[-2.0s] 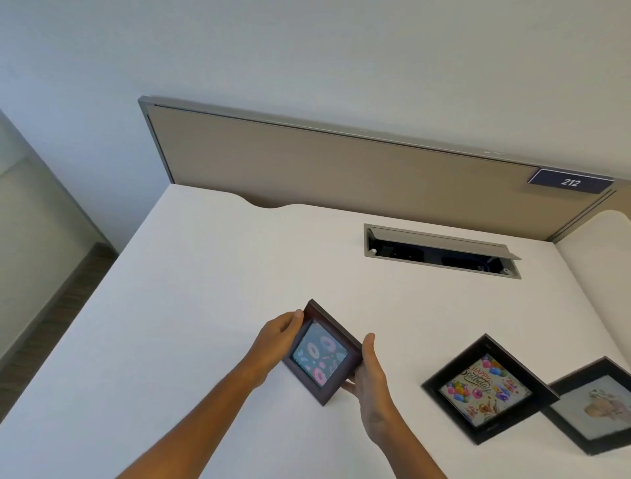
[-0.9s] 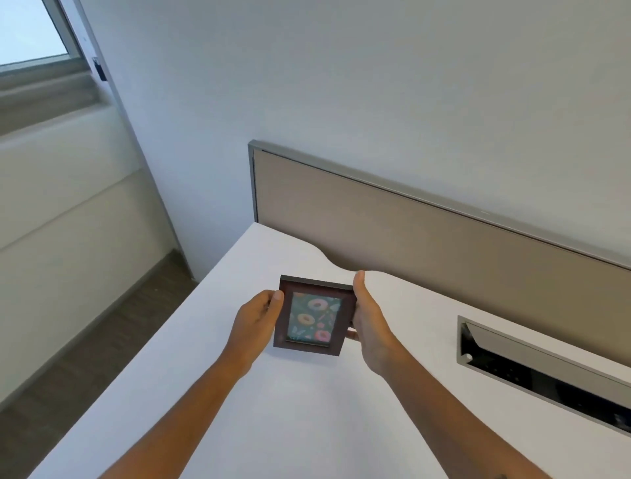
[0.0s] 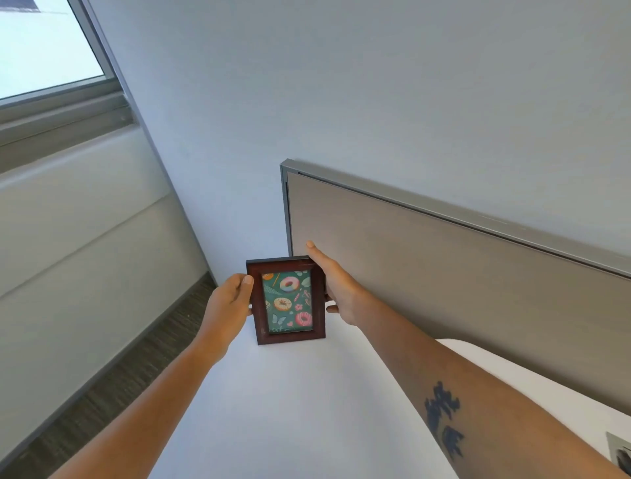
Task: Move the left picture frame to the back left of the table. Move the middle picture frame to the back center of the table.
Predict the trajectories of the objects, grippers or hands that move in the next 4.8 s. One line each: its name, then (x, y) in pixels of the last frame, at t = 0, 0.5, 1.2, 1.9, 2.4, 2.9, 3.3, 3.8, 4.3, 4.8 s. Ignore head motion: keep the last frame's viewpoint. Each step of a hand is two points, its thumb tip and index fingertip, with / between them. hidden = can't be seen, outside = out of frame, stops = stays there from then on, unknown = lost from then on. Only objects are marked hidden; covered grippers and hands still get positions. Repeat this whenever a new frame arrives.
left hand: (247, 279)/(258, 285) (250, 289)/(247, 285) outside/(284, 477) unknown
right hand: (304, 243)/(295, 276) (323, 247)/(307, 281) outside outside unknown

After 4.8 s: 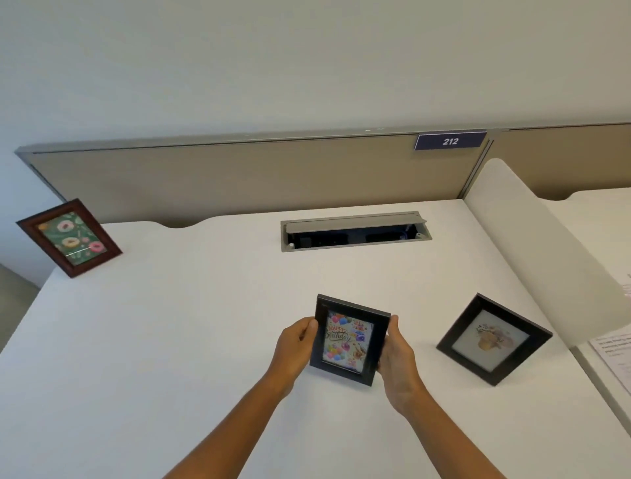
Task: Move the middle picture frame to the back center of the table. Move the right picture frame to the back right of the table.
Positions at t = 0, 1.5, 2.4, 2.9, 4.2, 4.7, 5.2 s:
black picture frame with birthday print: (349, 340) (252, 221) stops
left hand: (311, 322)/(322, 329) (225, 213)/(229, 217) (227, 213)/(229, 217) (250, 253)/(232, 244) (424, 356)/(399, 322) (465, 316)/(454, 302) (469, 307)/(469, 306)
right hand: (391, 316)/(357, 318) (271, 190)/(254, 209) (275, 197)/(263, 210) (302, 248)/(308, 239) (541, 371)/(527, 367) (557, 335)/(511, 332) (552, 330)/(513, 331)

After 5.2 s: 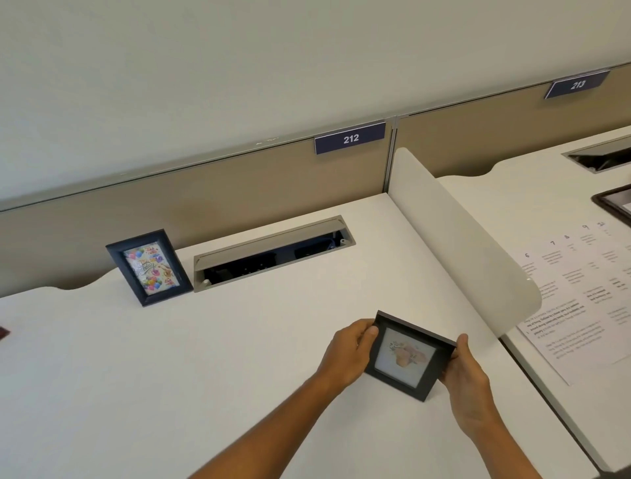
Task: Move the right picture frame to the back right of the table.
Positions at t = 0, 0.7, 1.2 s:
black picture frame with flower pot print: (406, 357) (397, 279) (380, 220)
left hand: (373, 326)/(378, 323) (364, 254)/(373, 258) (352, 200)/(359, 206)
right hand: (460, 335)/(424, 343) (435, 239)/(409, 248) (406, 179)/(390, 188)

